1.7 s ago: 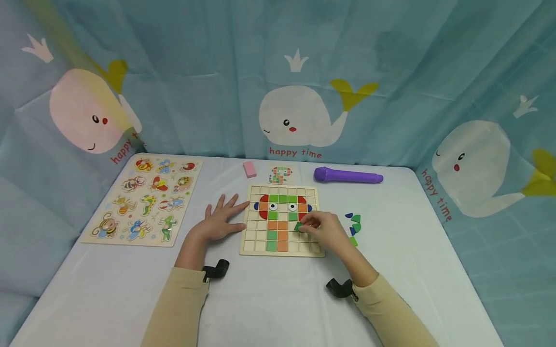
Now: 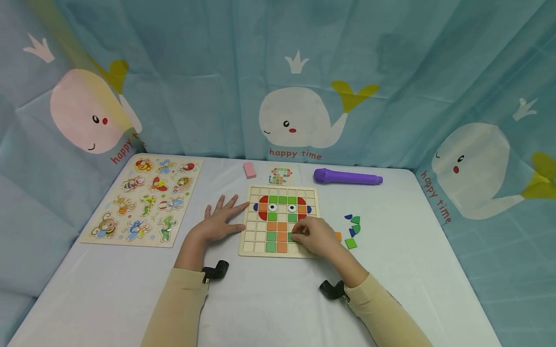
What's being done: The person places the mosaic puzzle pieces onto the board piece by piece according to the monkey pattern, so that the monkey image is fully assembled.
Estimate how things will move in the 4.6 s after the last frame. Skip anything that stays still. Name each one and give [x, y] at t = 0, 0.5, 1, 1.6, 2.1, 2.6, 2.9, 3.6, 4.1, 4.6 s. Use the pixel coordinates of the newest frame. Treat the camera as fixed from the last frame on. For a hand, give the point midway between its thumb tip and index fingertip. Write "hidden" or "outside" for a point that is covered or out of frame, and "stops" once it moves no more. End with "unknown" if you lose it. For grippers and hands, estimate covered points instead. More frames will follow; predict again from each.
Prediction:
green square tile: [351, 243] [351, 243] [351, 243] [351, 243] [352, 242] [345, 234] [330, 232] [304, 227] [283, 228] [264, 233]
right hand: [286, 238] [305, 234] [324, 234] [340, 236] [347, 246] [339, 240] [328, 234] [300, 229] [279, 228] [260, 231]

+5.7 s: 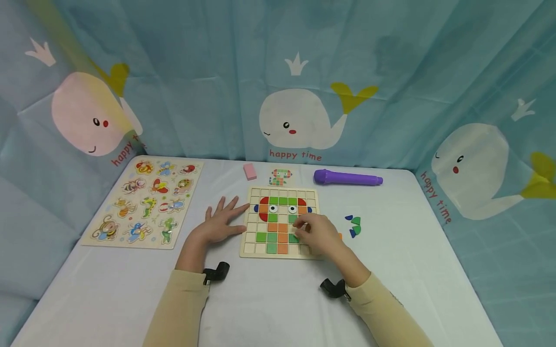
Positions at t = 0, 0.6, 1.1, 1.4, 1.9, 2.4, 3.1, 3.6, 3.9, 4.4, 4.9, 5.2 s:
green quarter-circle tile: [356, 221] [356, 220] [356, 220] [356, 218] [342, 213] [321, 215] [296, 220] [273, 225] [263, 226] stops
right hand: [289, 232] [331, 225] [353, 219] [354, 220] [339, 213] [318, 213] [294, 221] [270, 223] [258, 225] [259, 225] [286, 222] [303, 225]

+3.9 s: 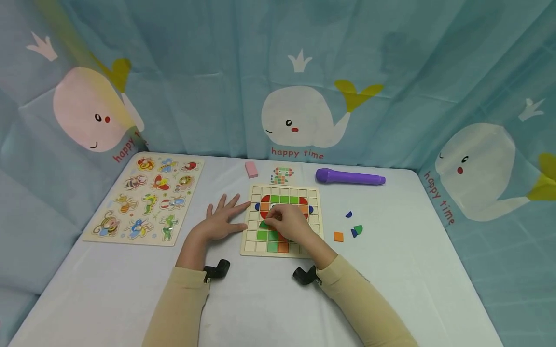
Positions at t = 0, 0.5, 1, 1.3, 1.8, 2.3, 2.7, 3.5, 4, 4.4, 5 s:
orange square tile: [338, 236] [338, 236] [338, 236] [338, 237] [338, 237] [333, 236] [329, 227] [269, 240] [261, 246] stops
right hand: [259, 223] [260, 224] [287, 220] [305, 224] [331, 239] [330, 240] [322, 231] [263, 243] [257, 246] [289, 233] [346, 229]

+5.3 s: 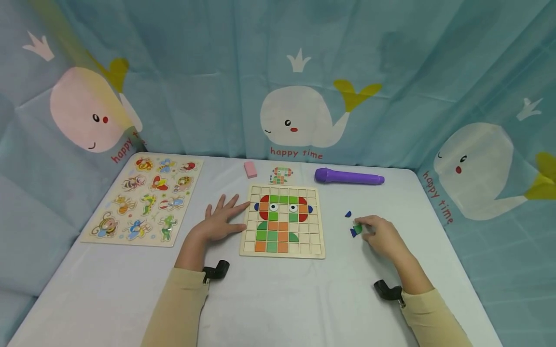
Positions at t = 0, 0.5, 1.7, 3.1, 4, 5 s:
green quarter-circle tile: [358, 228] [357, 229] [287, 229] [249, 246] stops
blue semicircle tile: [353, 232] [353, 232] [353, 232] [353, 232] [349, 232] [342, 225]
right hand: [354, 230] [354, 233] [283, 232] [266, 229] [342, 227] [339, 229]

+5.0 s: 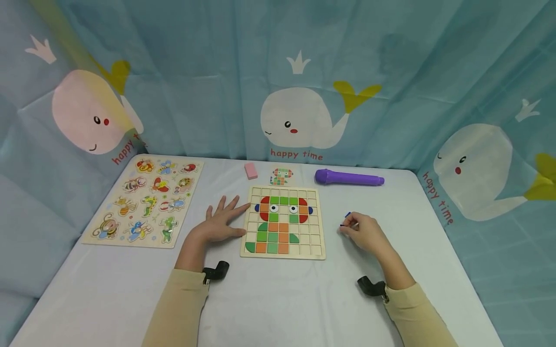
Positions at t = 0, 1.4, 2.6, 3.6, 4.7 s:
blue semicircle tile: [342, 226] [291, 225] [252, 238] stops
right hand: [339, 230] [286, 224] [244, 235] [264, 225] [345, 217]

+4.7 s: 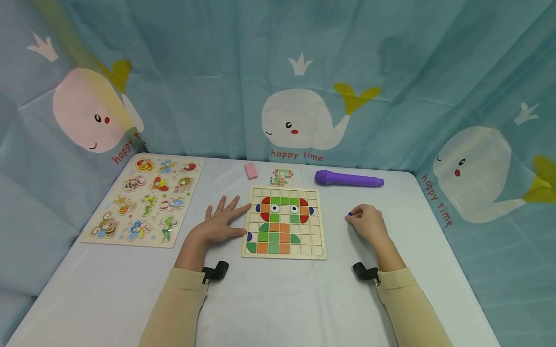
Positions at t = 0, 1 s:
blue semicircle tile: [350, 214] [302, 208]
right hand: [345, 218] [300, 211]

